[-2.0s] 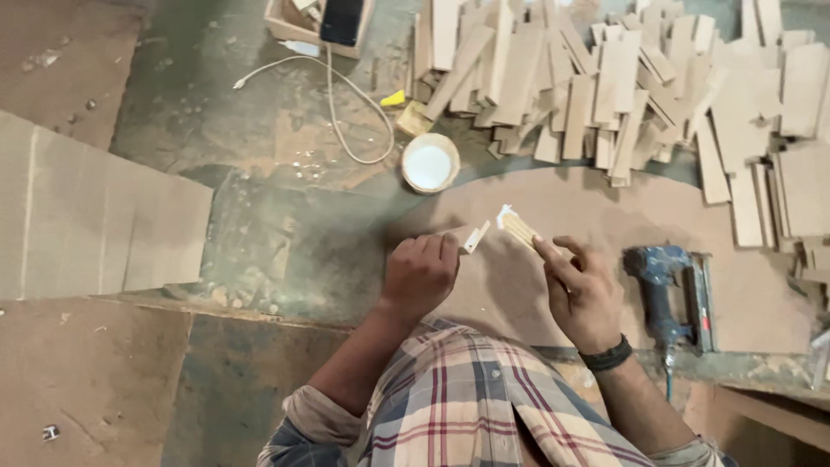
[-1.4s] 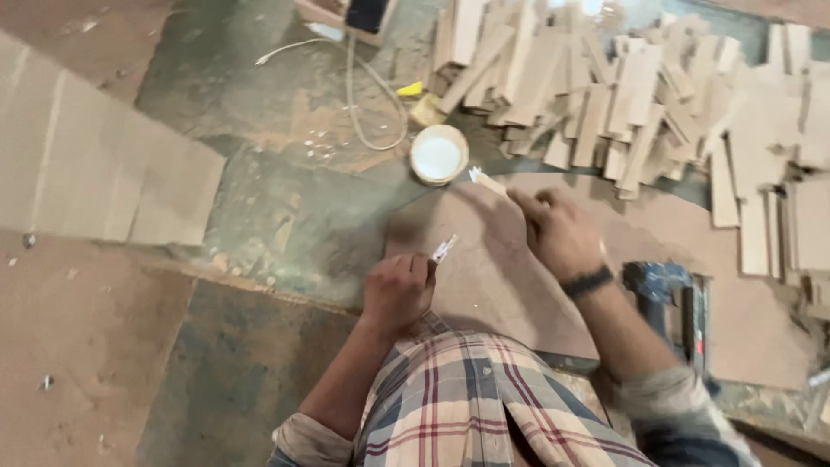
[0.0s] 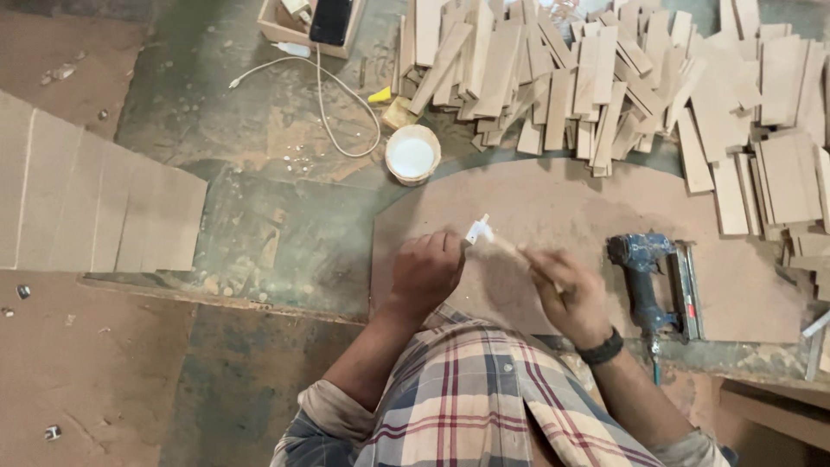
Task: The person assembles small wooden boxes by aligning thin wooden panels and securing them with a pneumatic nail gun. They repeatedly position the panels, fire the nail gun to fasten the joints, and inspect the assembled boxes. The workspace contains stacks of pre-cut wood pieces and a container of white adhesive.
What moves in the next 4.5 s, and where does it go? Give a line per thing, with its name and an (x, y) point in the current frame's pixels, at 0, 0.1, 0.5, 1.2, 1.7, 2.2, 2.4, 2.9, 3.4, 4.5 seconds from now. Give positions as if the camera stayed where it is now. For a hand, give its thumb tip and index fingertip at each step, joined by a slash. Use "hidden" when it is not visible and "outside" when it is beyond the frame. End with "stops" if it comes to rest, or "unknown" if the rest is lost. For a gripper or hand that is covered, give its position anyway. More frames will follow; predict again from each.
wooden glue spreader stick: (511, 250) (508, 248) (505, 258) (549, 216) (535, 199) (556, 196) (520, 240) (501, 252) (514, 240) (427, 170)
short grooved wooden strip: (472, 235) (475, 234) (474, 239) (461, 229) (510, 238) (476, 224) (474, 220) (469, 225) (476, 228) (409, 226)
short grooved wooden strip: (480, 227) (482, 226) (478, 230) (467, 220) (509, 237) (478, 216) (476, 211) (471, 215) (478, 219) (428, 250)
left hand: (462, 245)/(452, 245) (464, 247)/(455, 243) (460, 252)/(454, 240) (464, 247)/(452, 246) (486, 249)/(480, 231) (477, 237)/(478, 226) (475, 233)/(473, 220) (467, 236)/(464, 223) (475, 240)/(470, 229) (418, 239)/(413, 226)
right hand: (533, 273)/(521, 251) (533, 276)/(520, 254) (535, 274)/(521, 253) (525, 255)/(531, 220) (500, 246)/(499, 206) (561, 233)/(551, 202) (539, 268)/(531, 239) (524, 278)/(513, 255) (543, 257)/(535, 233) (416, 258)/(424, 226)

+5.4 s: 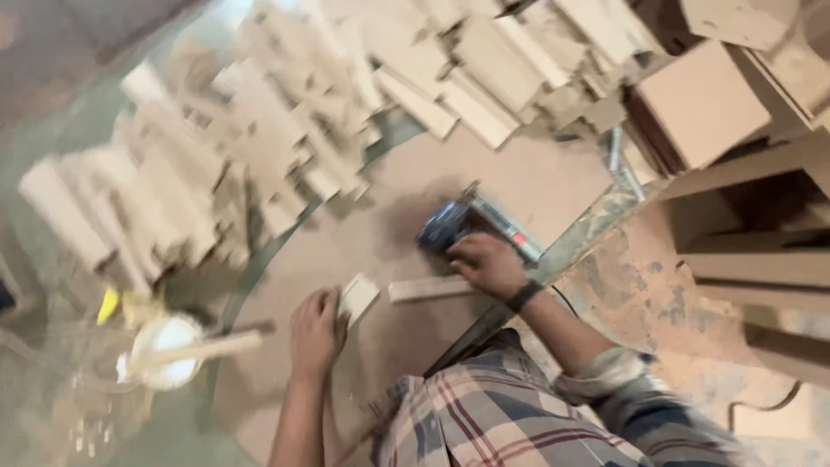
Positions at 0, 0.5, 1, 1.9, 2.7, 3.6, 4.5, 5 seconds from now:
short grooved wooden strip: (355, 301) (333, 323) (338, 308) (337, 347) stops
thin square brown panel: (703, 104) (710, 89) (568, 178) (291, 353) (306, 361) (313, 349) stops
left hand: (352, 314)/(342, 285) (430, 306)/(415, 273) (343, 331)/(296, 296) (299, 362)/(300, 355) (293, 362)/(301, 358) (304, 360)/(300, 361) (298, 367)/(298, 360) (298, 366)/(298, 356)
right hand: (457, 259)/(456, 245) (641, 129)/(686, 94) unknown

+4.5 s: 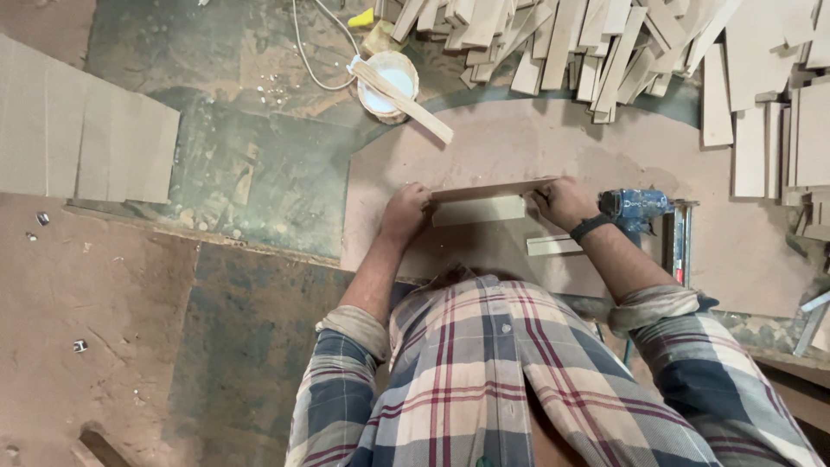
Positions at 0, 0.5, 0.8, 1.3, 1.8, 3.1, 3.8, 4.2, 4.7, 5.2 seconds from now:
short grooved wooden strip: (479, 210) (479, 210) (479, 210) (479, 210) (479, 210) (509, 219) (519, 213) stops
short grooved wooden strip: (558, 245) (558, 245) (552, 246) (535, 229) (539, 223) (465, 259) (463, 247) (456, 245) (428, 262) (447, 253)
thin square brown panel: (493, 189) (490, 193) (487, 194) (484, 191) (486, 191) (507, 201) (508, 198) (512, 193) stops
left hand: (437, 196)/(441, 191) (432, 197)/(438, 191) (430, 199)/(431, 176) (443, 219)/(439, 194) (446, 227)/(441, 194) (477, 211)/(486, 211) stops
right hand: (513, 184)/(520, 186) (519, 197)/(528, 190) (557, 261)/(561, 221) (521, 221)/(543, 218) (524, 219)/(546, 213) (450, 275)/(457, 233) (461, 263)/(468, 233) (459, 262)/(471, 241) (448, 273)/(451, 255) (462, 276)/(468, 256)

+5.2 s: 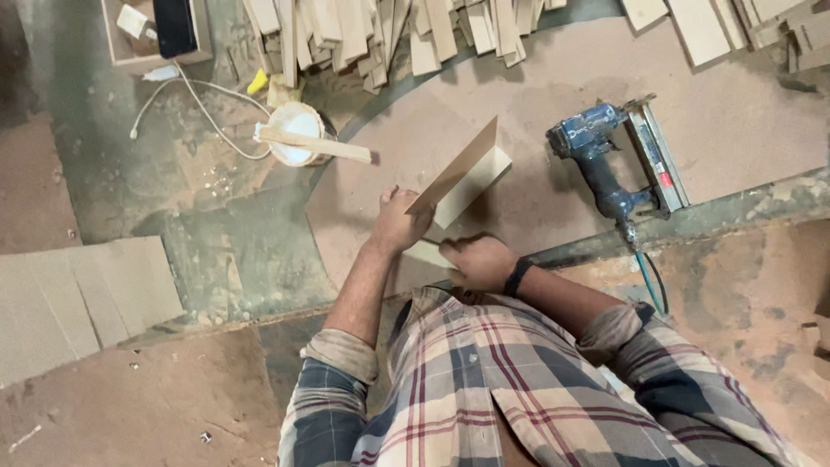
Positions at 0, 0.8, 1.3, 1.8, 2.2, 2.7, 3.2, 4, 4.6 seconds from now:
short grooved wooden strip: (473, 188) (461, 193) (456, 194) stops
short grooved wooden strip: (428, 253) (536, 194) (532, 182) (538, 176) (519, 187) (542, 194) (555, 195) (556, 241) (474, 248)
thin square brown panel: (454, 170) (452, 170) (445, 171) (445, 172) (434, 180) (427, 190) (424, 201) stops
left hand: (436, 204)/(437, 205) (423, 207)/(422, 207) (420, 208)/(420, 208) (419, 205)/(420, 207) (423, 197)/(420, 202) (419, 198)/(417, 191) (404, 213)/(397, 194) (496, 249)/(495, 223) (515, 241)/(510, 227)
right hand: (443, 272)/(441, 252) (532, 189)/(522, 168) (525, 184)/(517, 152) (528, 171)/(532, 133) (522, 188)/(516, 154) (537, 195)/(539, 155) (554, 191)/(549, 156) (576, 237)/(545, 214) (498, 253)/(471, 221)

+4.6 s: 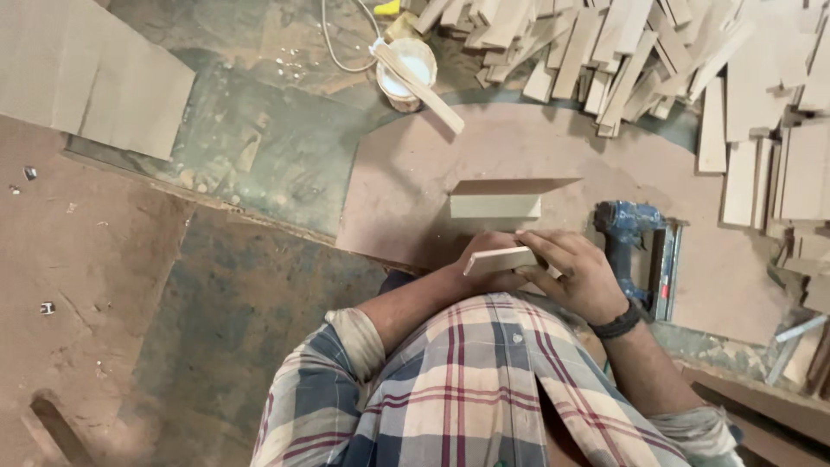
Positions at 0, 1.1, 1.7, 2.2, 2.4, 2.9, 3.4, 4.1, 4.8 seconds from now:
short grooved wooden strip: (503, 259) (491, 180) (489, 184) (492, 183) (493, 186) (493, 181) (525, 189) stops
left hand: (537, 274)/(539, 261) (463, 189)/(466, 180) (465, 189)/(467, 182) (463, 191)/(465, 182) (462, 189)/(465, 181) (459, 187)/(463, 180) (468, 205)/(467, 178) (569, 246)/(580, 219) (477, 19)/outside
right hand: (526, 273)/(524, 233) (531, 192)/(511, 166) (526, 193)/(506, 170) (535, 195)/(510, 171) (531, 196)/(511, 173) (535, 196)/(515, 176) (627, 222)/(652, 208) (727, 248)/(752, 241) unknown

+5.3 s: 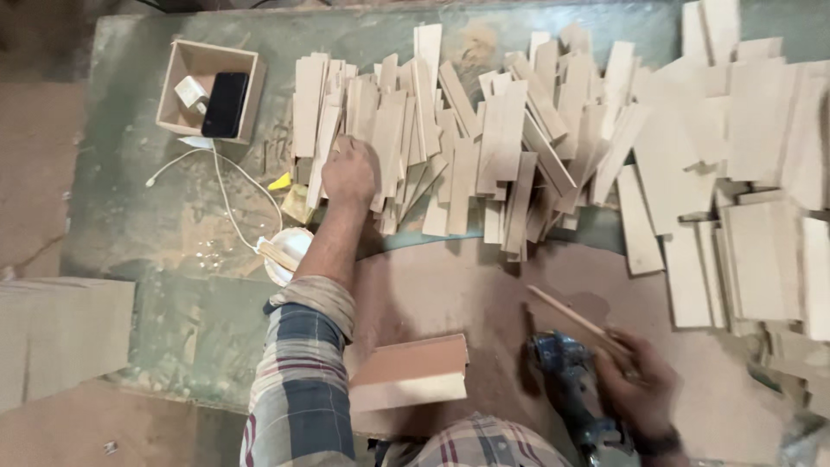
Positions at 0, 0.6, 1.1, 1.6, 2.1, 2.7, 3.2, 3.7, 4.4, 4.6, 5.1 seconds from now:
short grooved wooden strip: (421, 341) (421, 341) (421, 341) (421, 341) (421, 341) (421, 341) (421, 341) (421, 341) (422, 361) (419, 366) hidden
short grooved wooden strip: (407, 392) (407, 392) (407, 392) (407, 392) (407, 392) (407, 392) (407, 392) (407, 392) (426, 346) (430, 342) (419, 388)
long grooved wooden strip: (577, 319) (597, 341) (523, 339) (522, 339) (511, 344) (496, 344) (494, 344) (493, 342) (491, 339) (484, 350) (477, 369)
long grooved wooden strip: (359, 114) (156, 380) (334, 406) (296, 357) (314, 341) (350, 366) (358, 359) (370, 354) (372, 350) (377, 350) (368, 378)
left hand: (366, 153)/(357, 137) (190, 421)/(202, 359) (334, 427)/(354, 402) (311, 373)/(302, 358) (335, 344)/(323, 315) (358, 377)/(355, 352) (361, 373)/(363, 346) (372, 361)/(371, 332) (391, 373)/(377, 328) (360, 341)/(361, 316) (342, 354)/(374, 313)
right hand: (601, 352)/(614, 328) (619, 354)/(612, 341) (506, 347)/(508, 327) (493, 346)/(502, 344) (472, 346)/(485, 352) (456, 350)/(465, 347) (451, 349)/(465, 349) (451, 349)/(464, 349) (462, 360)/(474, 354) (481, 336)/(476, 320) (440, 288)/(403, 293)

